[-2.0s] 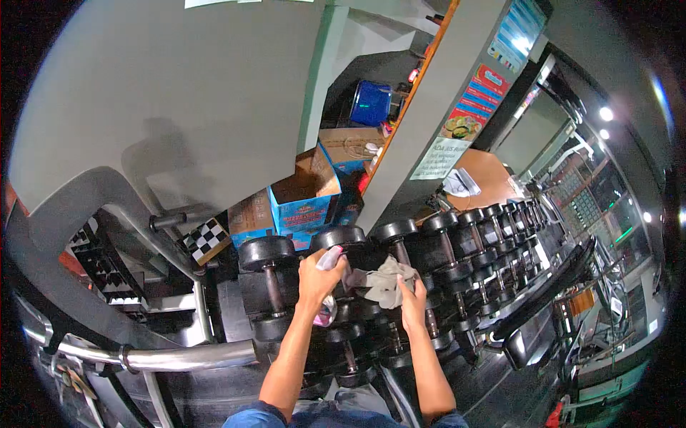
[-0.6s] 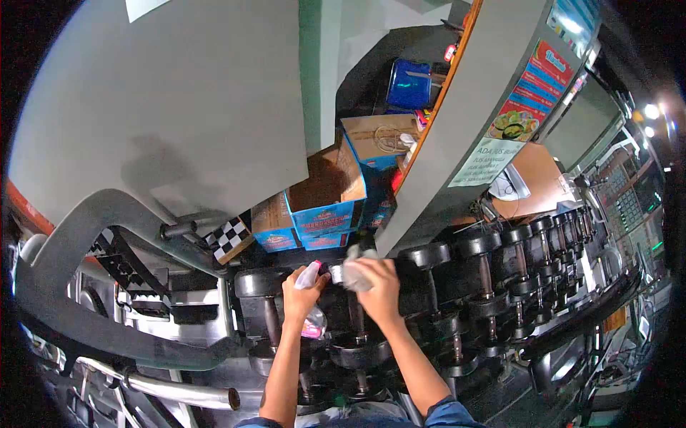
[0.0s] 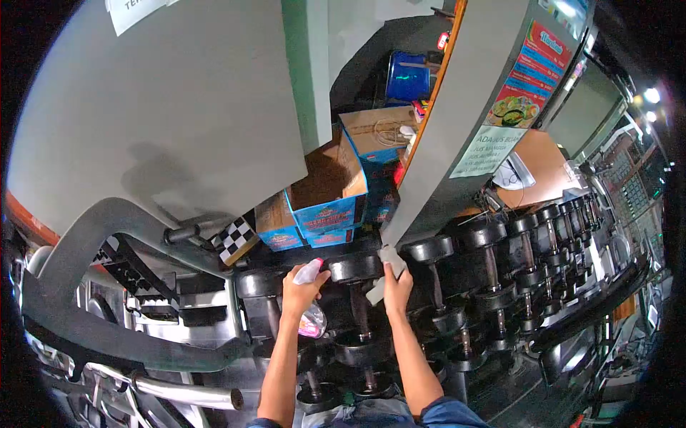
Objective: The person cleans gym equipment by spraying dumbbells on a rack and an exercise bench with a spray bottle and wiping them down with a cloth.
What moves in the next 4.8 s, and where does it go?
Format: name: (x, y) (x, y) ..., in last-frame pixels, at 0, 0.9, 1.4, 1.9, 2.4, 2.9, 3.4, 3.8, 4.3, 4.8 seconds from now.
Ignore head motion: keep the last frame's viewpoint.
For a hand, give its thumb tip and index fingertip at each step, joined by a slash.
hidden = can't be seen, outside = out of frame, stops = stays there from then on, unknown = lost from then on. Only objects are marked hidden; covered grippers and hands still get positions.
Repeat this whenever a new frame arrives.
clear spray bottle with pink nozzle: (311, 304) (287, 311) (288, 312) (286, 314) (288, 311) (288, 312) (289, 312) (303, 316) (320, 309) (321, 307)
gray cleaning cloth: (387, 271) (362, 273) (360, 281) (358, 291) (350, 294) (374, 294) (379, 292) (391, 279) (351, 248) (334, 248)
left hand: (328, 271)/(317, 270) (288, 273)/(288, 275) (290, 275)/(291, 269) (291, 276)/(292, 270) (293, 275)/(292, 269) (294, 277)/(293, 270) (293, 277)/(293, 272) (315, 280)/(313, 278) (337, 280)/(325, 278) (339, 280)/(323, 279)
right hand: (385, 265)/(388, 260) (302, 265)/(302, 266) (321, 294)/(322, 291) (362, 299)/(352, 294) (354, 298)/(343, 294) (375, 290)/(374, 282) (385, 291)/(382, 278) (404, 269)/(396, 251) (364, 249)/(341, 249) (347, 250)/(329, 250)

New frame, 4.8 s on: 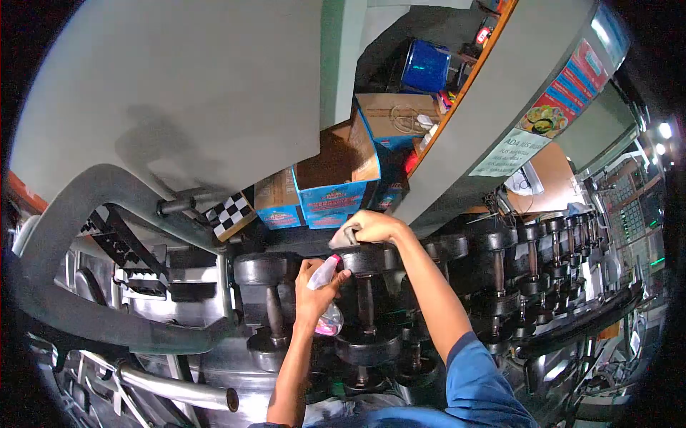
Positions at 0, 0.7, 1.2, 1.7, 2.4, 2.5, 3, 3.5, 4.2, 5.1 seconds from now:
clear spray bottle with pink nozzle: (327, 301) (325, 305) (348, 376) (399, 391) (426, 376) (423, 373) (414, 359) (417, 354) (418, 353) (414, 373)
gray cleaning cloth: (345, 236) (394, 309) (429, 373) (466, 377) (474, 356) (471, 351) (450, 339) (458, 334) (467, 320) (443, 334)
left hand: (350, 273)/(332, 269) (349, 274)/(329, 271) (393, 356)/(383, 349) (442, 371)/(431, 368) (453, 346)/(441, 346) (450, 343)/(438, 344) (434, 330)/(433, 328) (436, 326)/(433, 321) (439, 328)/(434, 322) (410, 340)/(414, 349)
right hand: (359, 240)/(339, 238) (408, 314)/(396, 289) (450, 376)/(448, 361) (488, 374)/(481, 363) (493, 349)/(478, 342) (487, 345)/(475, 339) (453, 341)/(453, 330) (459, 340)/(463, 329) (469, 320)/(470, 311) (414, 337)/(415, 332)

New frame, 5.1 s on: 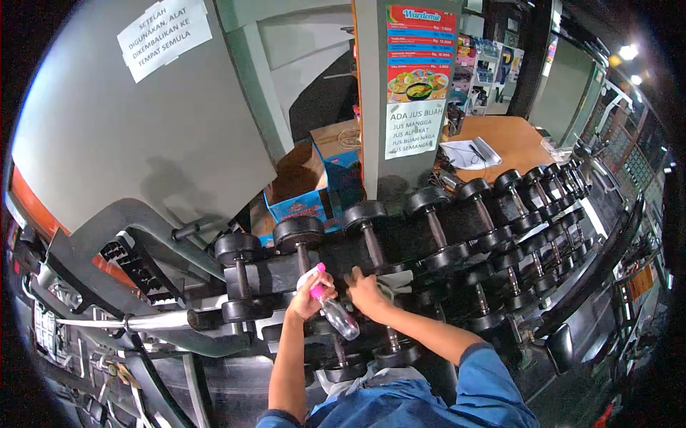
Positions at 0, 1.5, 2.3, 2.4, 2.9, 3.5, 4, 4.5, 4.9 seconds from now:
clear spray bottle with pink nozzle: (331, 307) (342, 308) (340, 306) (341, 306) (341, 305) (341, 305) (339, 305) (338, 307) (342, 282)
gray cleaning cloth: (384, 291) (396, 296) (397, 300) (411, 292) (392, 302) (382, 302) (408, 278) (394, 261) (397, 260)
left hand: (316, 271)/(325, 282) (347, 276)/(348, 287) (344, 277)/(348, 285) (344, 277)/(348, 283) (344, 277)/(349, 284) (343, 275)/(348, 281) (341, 275)/(345, 279) (341, 270)/(346, 272) (354, 239)/(356, 248)
right hand: (352, 294)/(354, 291) (391, 292)/(399, 291) (393, 294)/(401, 294) (404, 285)/(410, 288) (390, 294)/(395, 291) (380, 292)/(387, 291) (404, 270)/(408, 264) (392, 245)/(395, 242) (394, 246)/(399, 241)

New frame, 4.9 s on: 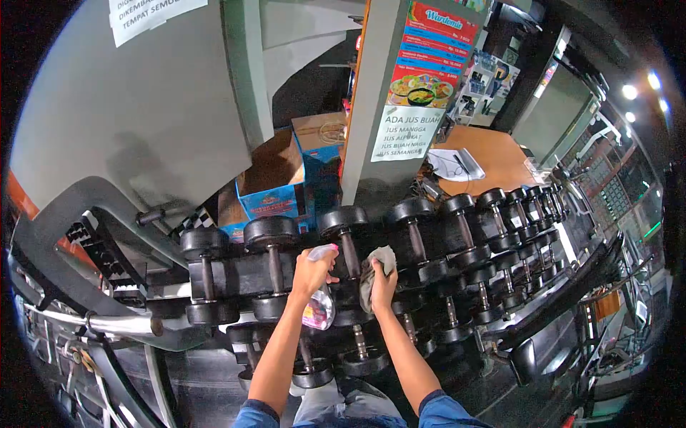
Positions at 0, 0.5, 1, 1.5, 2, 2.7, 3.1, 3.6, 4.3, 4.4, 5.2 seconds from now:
clear spray bottle with pink nozzle: (318, 294) (323, 289) (327, 289) (327, 291) (337, 309) (338, 314) (334, 310) (330, 304) (318, 257) (316, 254) (301, 246)
gray cleaning cloth: (376, 273) (377, 273) (377, 273) (376, 272) (360, 260) (354, 268) (361, 265) (366, 259) (359, 264) (359, 266) (342, 213)
left hand: (334, 250)/(336, 258) (334, 246)/(333, 259) (335, 248)/(337, 261) (335, 253)/(338, 263) (355, 285)/(337, 289) (355, 284)/(337, 284) (355, 285)/(336, 281) (355, 286)/(336, 282) (330, 218)/(330, 223) (331, 218)/(331, 221) (315, 217)/(320, 221)
right hand: (375, 259)/(380, 253) (377, 260)/(382, 256) (378, 260)/(383, 258) (376, 260)/(381, 258) (357, 252)/(341, 244) (366, 267)/(351, 273) (369, 267)/(355, 261) (364, 256)/(369, 250) (358, 268)/(362, 258) (361, 268)/(361, 257) (348, 222)/(341, 206)

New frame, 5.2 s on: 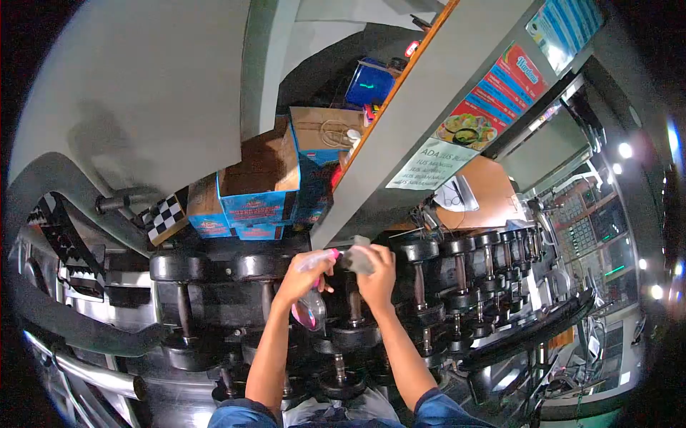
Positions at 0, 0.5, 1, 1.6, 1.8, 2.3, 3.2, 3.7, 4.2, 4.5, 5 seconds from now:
clear spray bottle with pink nozzle: (310, 294) (310, 294) (312, 299) (306, 305) (306, 304) (312, 303) (316, 300) (317, 301) stops
gray cleaning cloth: (358, 257) (371, 280) (356, 274) (330, 264) (351, 271) (375, 273) (364, 281) (340, 285) (343, 283) (365, 291) (371, 281)
left hand: (330, 262)/(334, 265) (335, 264)/(336, 266) (318, 267)/(320, 274) (313, 276)/(312, 286) (311, 275)/(310, 284) (318, 272)/(316, 284) (323, 273)/(321, 280) (330, 274)/(322, 281) (328, 272)/(322, 282) (326, 275)/(324, 283) (336, 284)/(327, 288)
right hand: (363, 267)/(359, 249) (381, 258)/(375, 260) (323, 275)/(323, 260) (337, 263)/(329, 257) (309, 264)/(315, 264) (383, 277)/(375, 266) (367, 284)/(367, 271) (348, 285)/(340, 282) (349, 285)/(344, 273) (338, 283)/(332, 277) (369, 279)/(371, 272)

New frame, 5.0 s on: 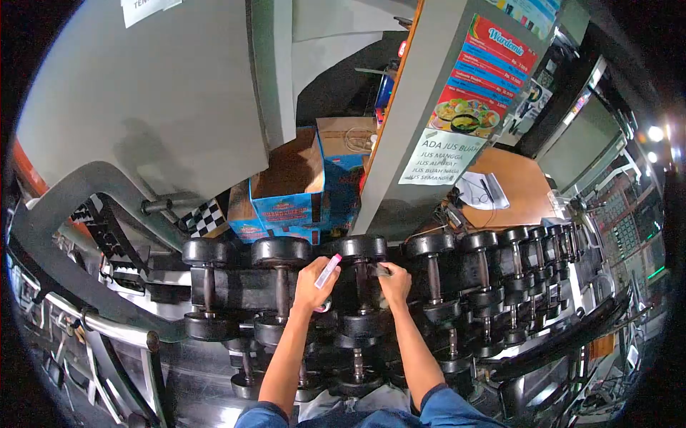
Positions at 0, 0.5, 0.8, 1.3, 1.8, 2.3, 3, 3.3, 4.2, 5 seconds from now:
clear spray bottle with pink nozzle: (324, 287) (325, 285) (326, 285) (326, 286) (334, 296) (400, 326) (433, 345) (421, 342) (416, 341) (408, 343)
gray cleaning cloth: (383, 273) (382, 255) (385, 253) (386, 258) (406, 298) (471, 336) (469, 328) (460, 307) stops
left hand: (338, 268)/(331, 273) (341, 267)/(333, 268) (340, 268)/(334, 269) (342, 270)/(336, 269) (355, 280)/(348, 279) (434, 302)/(424, 304) (451, 316)/(444, 320) (432, 316)/(420, 313) (433, 314)/(414, 315) (427, 314)/(415, 313)
right hand: (380, 270)/(383, 265) (385, 254)/(384, 238) (387, 251)/(389, 235) (388, 256)/(392, 242) (418, 289)/(419, 281) (488, 319)/(480, 317) (470, 325)/(473, 312) (455, 318)/(459, 303) (456, 317)/(461, 302) (454, 324)/(455, 309)

